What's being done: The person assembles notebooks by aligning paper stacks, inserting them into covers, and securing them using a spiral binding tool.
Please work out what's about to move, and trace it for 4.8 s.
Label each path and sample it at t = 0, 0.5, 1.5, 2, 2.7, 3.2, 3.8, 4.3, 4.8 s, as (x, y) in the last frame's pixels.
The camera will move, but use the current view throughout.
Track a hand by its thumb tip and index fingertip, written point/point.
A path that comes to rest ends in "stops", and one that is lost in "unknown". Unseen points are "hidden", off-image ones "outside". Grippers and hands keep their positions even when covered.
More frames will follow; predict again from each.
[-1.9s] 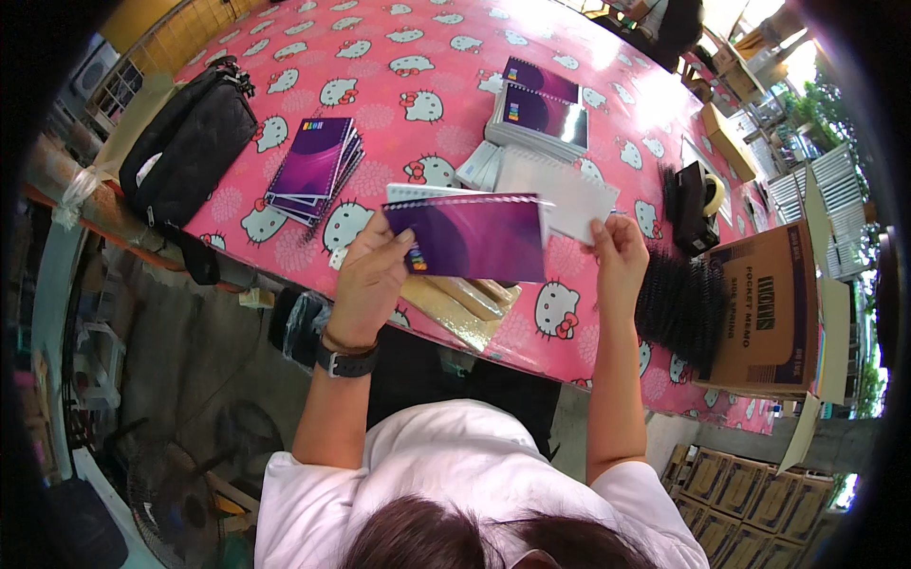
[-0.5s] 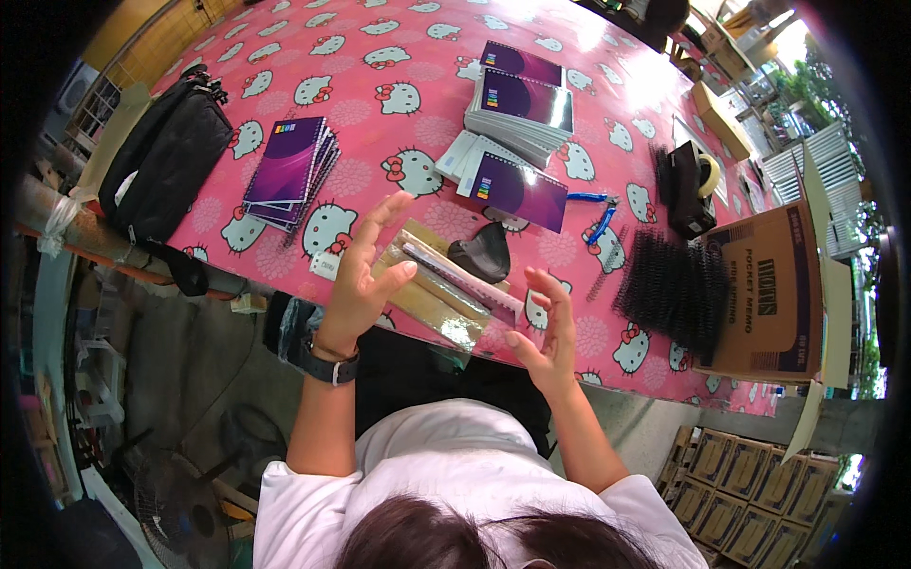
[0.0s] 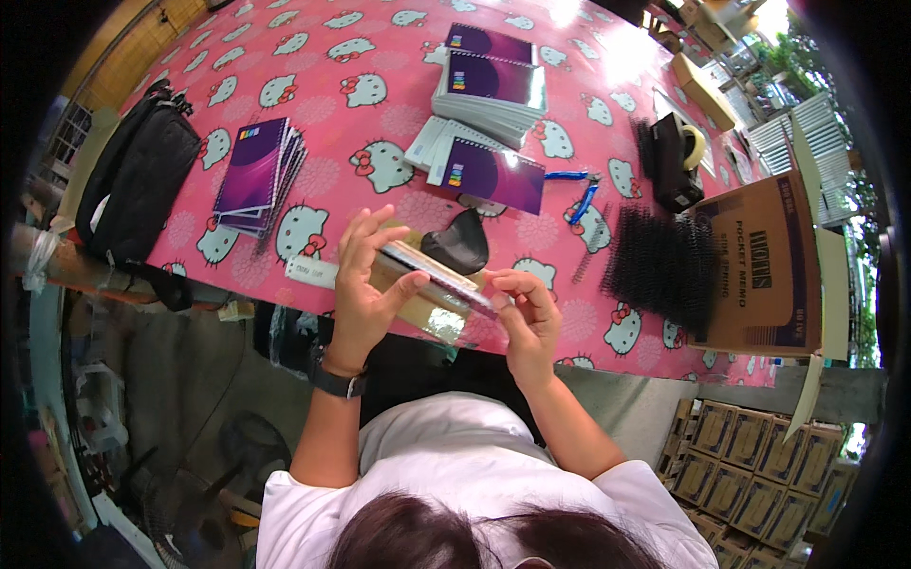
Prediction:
purple notebook: (438, 279) (431, 283) (430, 266) (433, 272) (421, 270) (434, 266) (448, 283) (430, 271) (424, 260)
curved black rubber pad: (458, 242) (458, 242) (458, 242) (458, 242) (502, 261) (524, 260) (524, 270) (496, 307) (471, 284)
black spiral coil: (585, 260) (585, 260) (526, 297) (514, 318) (504, 347) (504, 347) (504, 347) (507, 341) (510, 334)
left hand: (426, 270)/(407, 237) (406, 270)/(380, 219) (469, 300)/(485, 272) (478, 310)/(486, 297) (490, 316)/(491, 308) (494, 317)/(488, 299) (453, 302)/(458, 253) (421, 276)/(397, 225) (414, 274)/(394, 223)
right hand: (511, 298)/(501, 280) (501, 290)/(500, 264) (526, 296)/(523, 273) (505, 317)/(498, 282) (496, 291)/(501, 241) (514, 285)/(516, 250) (517, 299)/(527, 255) (531, 325)/(508, 280) (499, 306)/(483, 261)

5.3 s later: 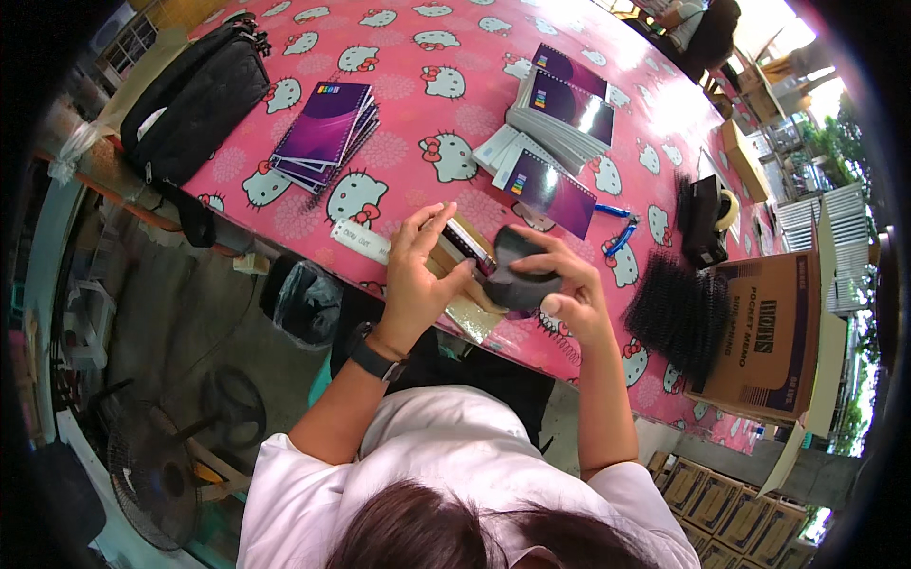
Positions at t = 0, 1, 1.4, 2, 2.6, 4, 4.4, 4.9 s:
purple notebook: (477, 253) (489, 266) (491, 274) (494, 277) (488, 268) (509, 293) (364, 102) (343, 116)
curved black rubber pad: (521, 270) (500, 231) (526, 242) (517, 253) (507, 222) (563, 261) stops
black spiral coil: (552, 336) (538, 314) (536, 314) (531, 308) (492, 269) (517, 283) (397, 168) (315, 100)
left hand: (465, 263)/(452, 204) (455, 249)/(455, 203) (471, 263)/(485, 247) (474, 257)/(480, 243) (446, 247)/(450, 216) (512, 285)/(516, 267) (311, 119)/(309, 116) (351, 156)/(314, 104)
right hand: (529, 290)/(519, 253) (524, 252)/(502, 232) (563, 263)/(527, 234) (551, 274)/(516, 248) (504, 260)/(504, 229) (514, 286)/(529, 277) (608, 263)/(624, 239) (569, 271)/(579, 253)

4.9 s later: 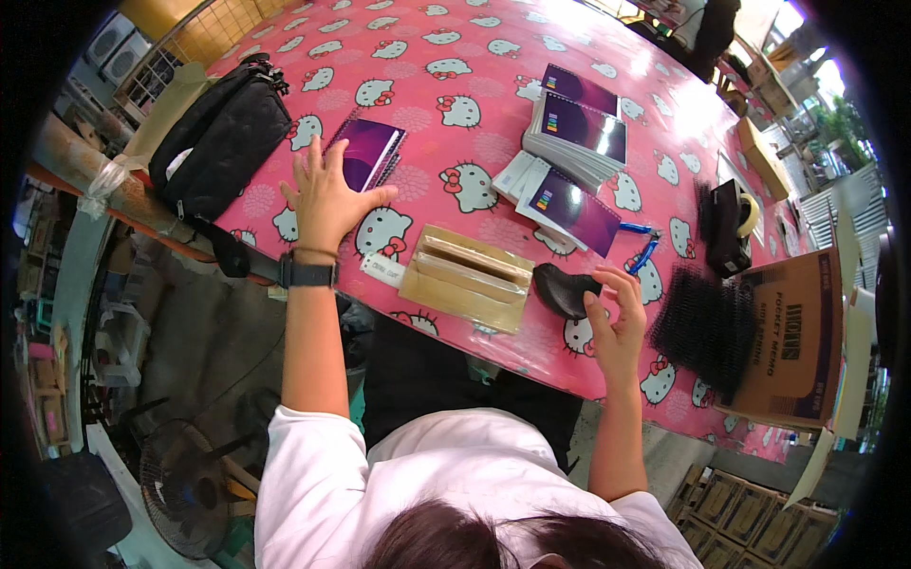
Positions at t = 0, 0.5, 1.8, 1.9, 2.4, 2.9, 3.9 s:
purple notebook: (362, 154) (345, 163) stops
purple notebook: (574, 211) (563, 203) (511, 276) (516, 280) (496, 283) (488, 283) (503, 275)
black spiral coil: hidden hidden hidden hidden hidden (661, 266) (592, 305)
left hand: (373, 191)/(333, 142) (499, 273)/(484, 232) (474, 282)/(482, 267) (485, 282)/(492, 268) (444, 260)/(430, 208) (455, 264)/(448, 234) (537, 295)/(547, 286)
right hand: (589, 294)/(598, 275) (553, 232)/(563, 211) (545, 317)/(555, 294) (549, 310)/(557, 297) (538, 315)/(558, 276) (650, 260)/(661, 251) (577, 310)/(575, 291)

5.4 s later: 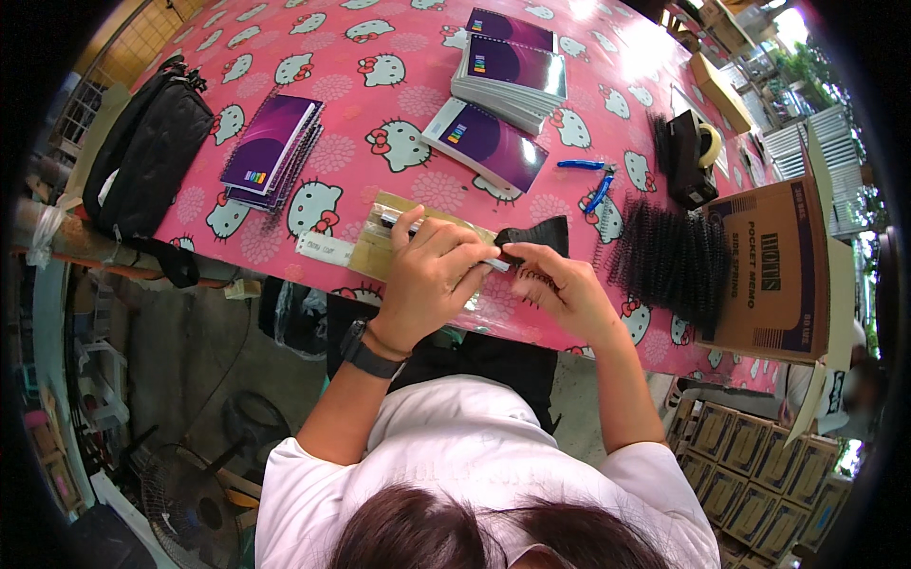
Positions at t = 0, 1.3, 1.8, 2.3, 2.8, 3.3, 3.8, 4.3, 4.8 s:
curved black rubber pad: (537, 239) (537, 239) (537, 239) (544, 243) (499, 260) (488, 243) (508, 228) (502, 244) (505, 243)
black spiral coil: (541, 282) (543, 296) (543, 296) (543, 296) (546, 309) (528, 291) (526, 278) (516, 276) (516, 279)
left hand: (484, 268)/(492, 257) (494, 273)/(500, 258) (508, 286)/(506, 269) (493, 289)/(500, 259) (443, 258)/(432, 203) (445, 249)/(396, 187) (461, 257)/(466, 231) (451, 250)/(451, 237) (452, 250)/(457, 237)
right hand: (519, 286)/(512, 267) outside (565, 233)/(589, 207) (554, 266)/(540, 236) (535, 292)/(509, 254) (520, 272)/(501, 237) (539, 256)/(517, 220) (535, 274)/(512, 237) (543, 267)/(513, 236)

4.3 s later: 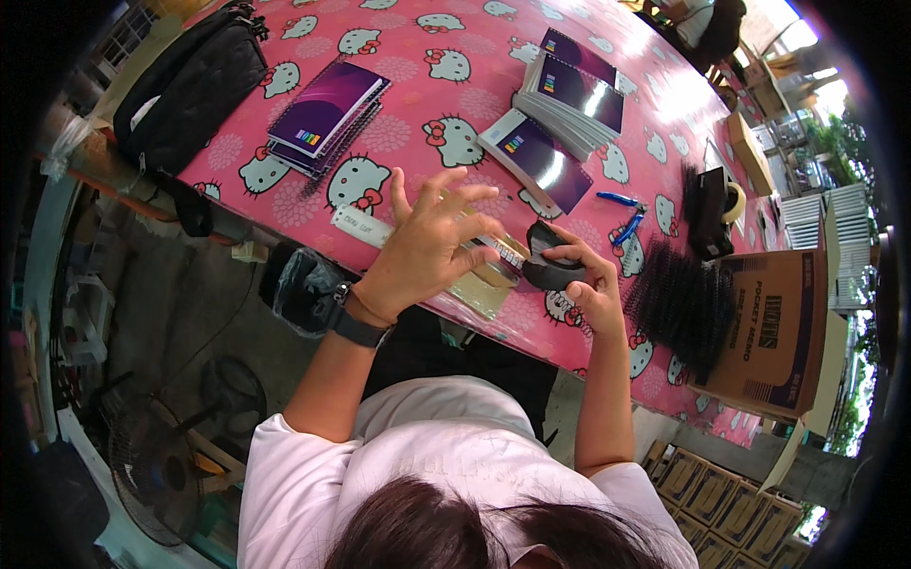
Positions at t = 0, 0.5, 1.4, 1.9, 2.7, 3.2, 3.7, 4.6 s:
purple notebook: (495, 250) (497, 254) (498, 263) (477, 237) (494, 254) (533, 274) (525, 275) (327, 102)
curved black rubber pad: (549, 257) (551, 258) (543, 266) (530, 263) (499, 221) (586, 263) (599, 265) (599, 265)
black spiral coil: (549, 290) (549, 293) (544, 298) (523, 278) (510, 267) (542, 279) (533, 275) hidden
left hand: (491, 254)/(493, 241) (492, 254)/(499, 242) (490, 265)/(492, 248) (456, 244)/(459, 197) (457, 234)/(459, 194) (504, 258)/(517, 236) (513, 269)/(521, 259) (373, 74)/(366, 57)
right hand: (567, 292)/(546, 253) (576, 287)/(547, 253) (577, 290)/(535, 262) (534, 294)/(529, 246) (496, 253)/(500, 216) (567, 274)/(587, 252) (520, 276)/(532, 265) (532, 188)/(545, 173)

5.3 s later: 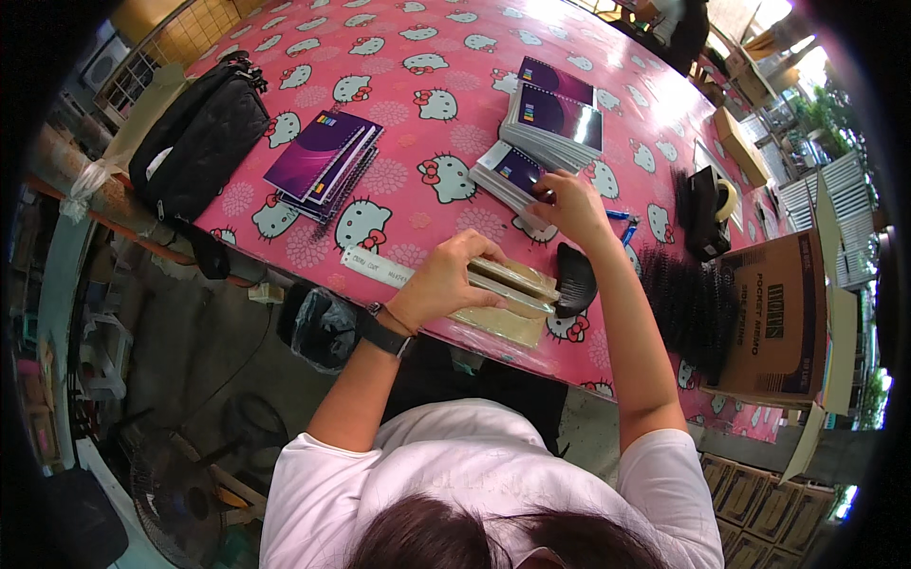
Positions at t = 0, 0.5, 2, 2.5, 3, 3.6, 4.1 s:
purple notebook: (518, 175) (519, 175) (511, 262) (480, 263) (483, 265) (484, 268) (486, 276)
gold taped binding jig: (495, 296) (487, 291) (466, 279) stops
black spiral coil: hidden hidden hidden hidden (640, 264) (574, 306) (564, 325)
left hand: (500, 304)/(499, 261) (481, 294)/(482, 255) (461, 248)/(471, 233) (461, 240)/(451, 197) (447, 227)/(423, 182) (513, 289)/(522, 284) (524, 312)/(537, 296)
right hand: (535, 210)/(539, 191) (529, 212)/(536, 191) (537, 297)/(540, 287) (532, 265)/(522, 248) (629, 261)/(640, 256) (565, 311)/(560, 294) (549, 313)/(546, 279)

